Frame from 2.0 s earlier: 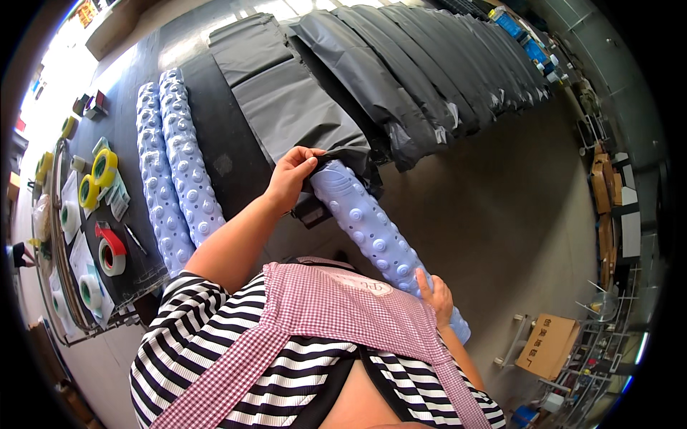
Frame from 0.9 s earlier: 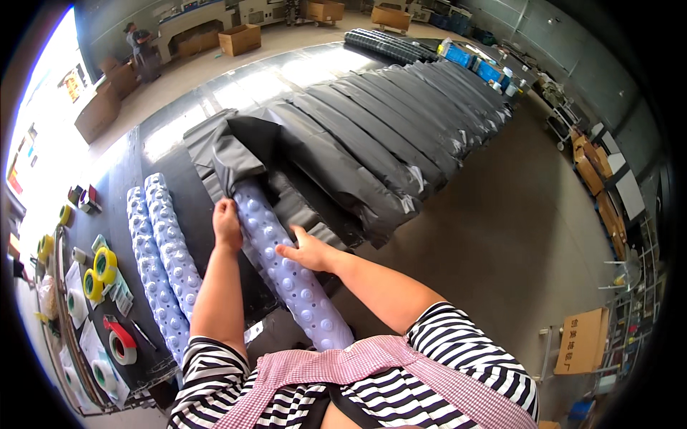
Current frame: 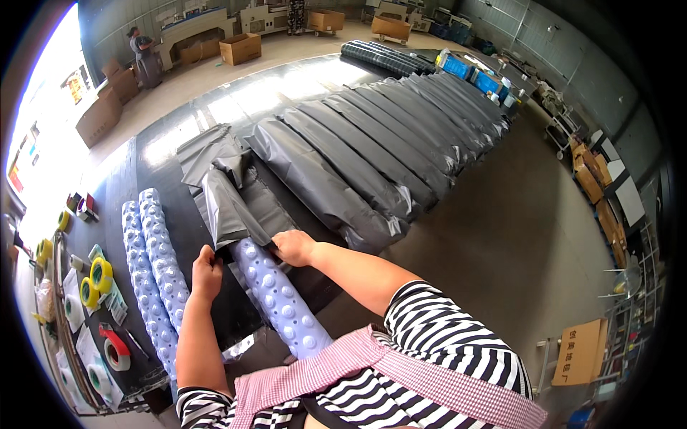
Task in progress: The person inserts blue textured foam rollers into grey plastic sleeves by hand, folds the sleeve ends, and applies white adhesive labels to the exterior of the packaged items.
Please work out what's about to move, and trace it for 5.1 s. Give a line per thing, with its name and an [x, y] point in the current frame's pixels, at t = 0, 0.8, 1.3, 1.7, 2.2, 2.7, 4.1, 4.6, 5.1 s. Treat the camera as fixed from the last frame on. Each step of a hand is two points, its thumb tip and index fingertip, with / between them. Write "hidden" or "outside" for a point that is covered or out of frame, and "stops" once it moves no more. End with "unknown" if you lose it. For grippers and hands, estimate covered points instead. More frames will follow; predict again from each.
grey plastic sleeve: [231, 204] [231, 186] [248, 232] [254, 241] [258, 252] [253, 244] [244, 234] [243, 229] [238, 231]
left hand: [218, 261]/[211, 262] [248, 251]/[246, 248] [280, 319]/[258, 308] [283, 319]/[276, 318] [317, 326]/[310, 318] [278, 388]/[278, 389] [267, 322]/[268, 317] [261, 319]/[262, 316] [256, 320]/[257, 314]
right hand: [270, 252]/[277, 249] [276, 278]/[279, 289] [323, 301]/[325, 303] [330, 309]/[332, 313] [334, 315]/[333, 317] [346, 309]/[340, 310] [324, 289]/[322, 287] [324, 285]/[320, 284] [309, 283]/[297, 283]

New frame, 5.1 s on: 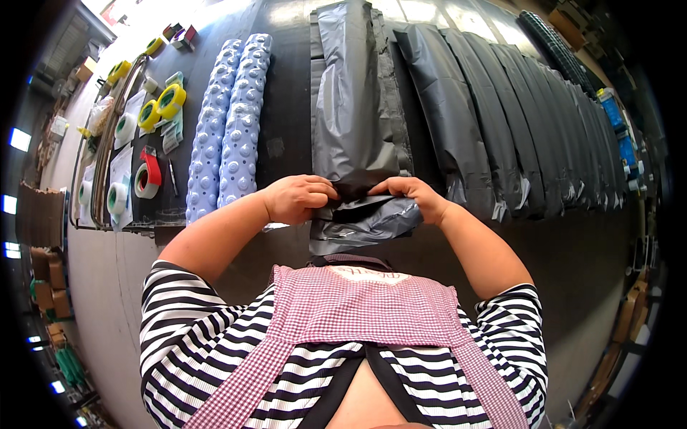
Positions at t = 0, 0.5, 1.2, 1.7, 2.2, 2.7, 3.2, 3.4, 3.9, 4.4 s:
blue textured roller: [243, 124] [243, 124] [243, 124] [243, 124] [250, 128] [330, 104] [426, 213] [416, 249] [393, 261] [384, 258]
grey plastic sleeve: [349, 113] [352, 108] [354, 114] [365, 103] [414, 105] stops
left hand: [312, 211]/[317, 207] [335, 195]/[340, 195] [333, 179]/[321, 192] [324, 167]/[326, 141] [264, 152]/[228, 123] [342, 144]/[306, 97] [355, 224]/[355, 210] [355, 218]/[354, 210] [353, 209]/[362, 202] [356, 173]/[359, 173]
right hand: [390, 208]/[377, 200] [401, 187]/[390, 188] [389, 177]/[399, 188] [361, 151]/[393, 120] [440, 184]/[452, 141] [347, 107]/[356, 98] [427, 288]/[428, 247] [412, 338]/[417, 294] [391, 355]/[403, 313] [377, 341]/[415, 309]

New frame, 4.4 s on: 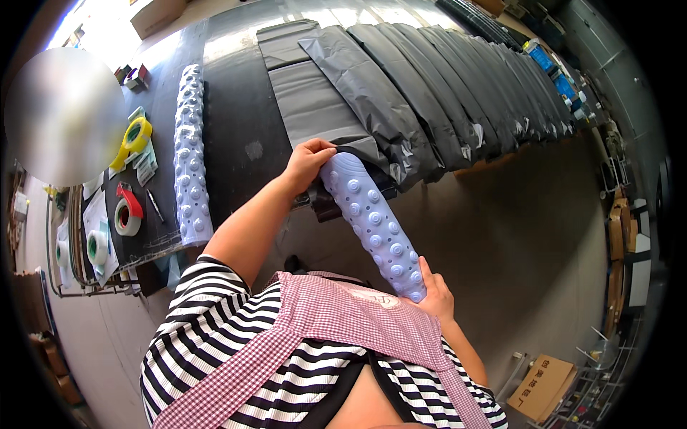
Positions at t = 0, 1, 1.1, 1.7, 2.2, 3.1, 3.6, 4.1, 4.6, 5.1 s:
blue textured roller: [378, 227] [312, 162] [312, 162] [335, 198] [330, 139] hidden hidden hidden hidden hidden
grey plastic sleeve: [317, 113] [298, 66] [302, 66] [307, 84] [296, 78] [318, 132] [318, 135] [314, 131] [311, 122] [308, 105]
left hand: [336, 152]/[338, 153] [273, 89]/[275, 92] [273, 90]/[275, 94] [287, 180]/[286, 178] [322, 159]/[322, 159] [315, 224]/[309, 228] [373, 230]/[373, 222] [255, 304]/[254, 301] [306, 214]/[311, 207] [288, 159]/[293, 179]
right hand: [400, 304]/[424, 260] [329, 88]/[340, 75] [331, 89]/[336, 85] [354, 202]/[347, 194] [334, 183]/[336, 194] [367, 228]/[365, 233] [377, 229]/[372, 228] [385, 224]/[378, 221] [370, 193]/[367, 190] [353, 141]/[354, 158]

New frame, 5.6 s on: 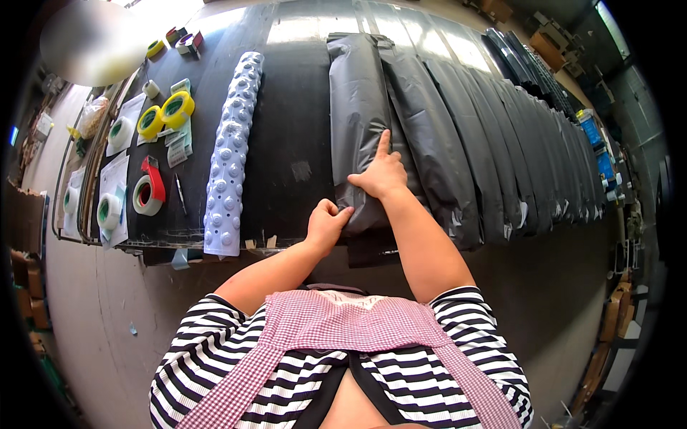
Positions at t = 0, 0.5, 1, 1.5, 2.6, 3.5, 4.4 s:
blue textured roller: [231, 150] [234, 141] [240, 154] [447, 209] [409, 282] [384, 216] [363, 205]
grey plastic sleeve: [360, 129] [322, 129] [266, 123] [302, 153] stops
grey plastic sleeve: hidden [369, 138] [369, 138] [372, 154] [378, 147] [384, 87] [369, 104]
left hand: [349, 208]/[335, 216] [257, 176]/[239, 150] [238, 175]/[226, 147] [382, 247]/[387, 225] [379, 218]/[379, 217] [354, 102]/[356, 100] [331, 128]/[333, 125]
right hand: [355, 180]/[393, 135] [332, 178]/[346, 143] [273, 164]/[297, 128] [457, 240]/[447, 203] [413, 367]/[429, 321] [381, 244]/[405, 199] [395, 164]/[397, 161]

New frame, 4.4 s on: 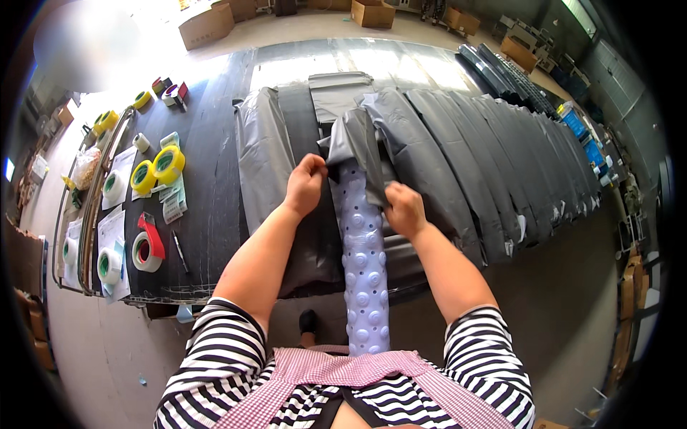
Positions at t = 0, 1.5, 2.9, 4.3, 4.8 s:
grey plastic sleeve: [356, 145] [374, 195] [372, 210] [364, 167] [322, 182]
left hand: [322, 174]/[323, 171] [358, 283]/[333, 259] [289, 326]/[295, 312] [377, 263]/[369, 220] [287, 235]/[258, 191]
right hand: [389, 202]/[391, 199] [412, 289]/[409, 295] [421, 283]/[419, 280] [375, 218]/[404, 185] [326, 223]/[347, 188]

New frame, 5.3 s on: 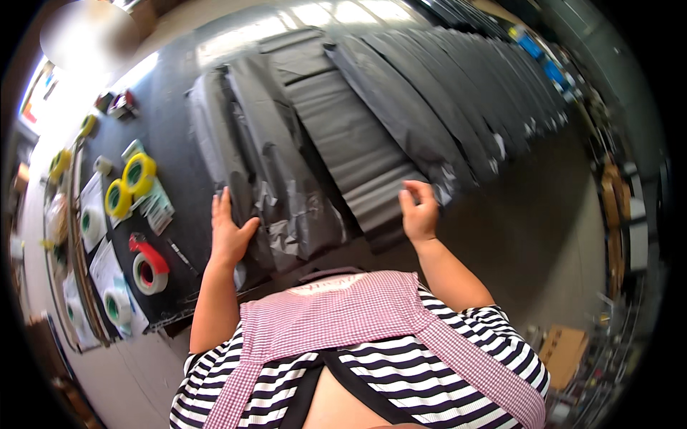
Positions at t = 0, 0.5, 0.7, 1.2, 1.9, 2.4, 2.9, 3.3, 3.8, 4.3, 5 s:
grey plastic sleeve: [220, 150] [223, 147] [223, 147] [223, 147] [223, 147] [223, 147] [223, 155] [271, 151] [296, 140] [275, 125] hidden
grey plastic sleeve: [281, 161] [281, 161] [281, 161] [281, 161] [281, 161] [281, 161] [269, 155] [330, 139] [345, 131] [328, 122] hidden
stack of flat grey sleeves: [349, 139] [353, 144] [347, 140] [333, 126] [314, 71] [291, 32] [286, 27] stops
left hand: [254, 222]/[224, 188] [267, 204]/[268, 174] [270, 205]/[270, 177] [273, 207]/[273, 179] [273, 212]/[271, 184] [271, 211]/[270, 185] [252, 186]/[213, 167] [305, 176]/[259, 152] [308, 160]/[284, 128] [276, 158]/[259, 133] [545, 109]/[547, 102]
right hand: [397, 193]/[403, 186] [409, 202]/[405, 205] [410, 195]/[410, 200] [414, 169]/[409, 165] [336, 114]/[316, 94] [294, 52]/[283, 43] [278, 186]/[294, 133] [347, 179]/[351, 133] [369, 163]/[384, 123] [507, 263]/[509, 253] [538, 258]/[535, 261]

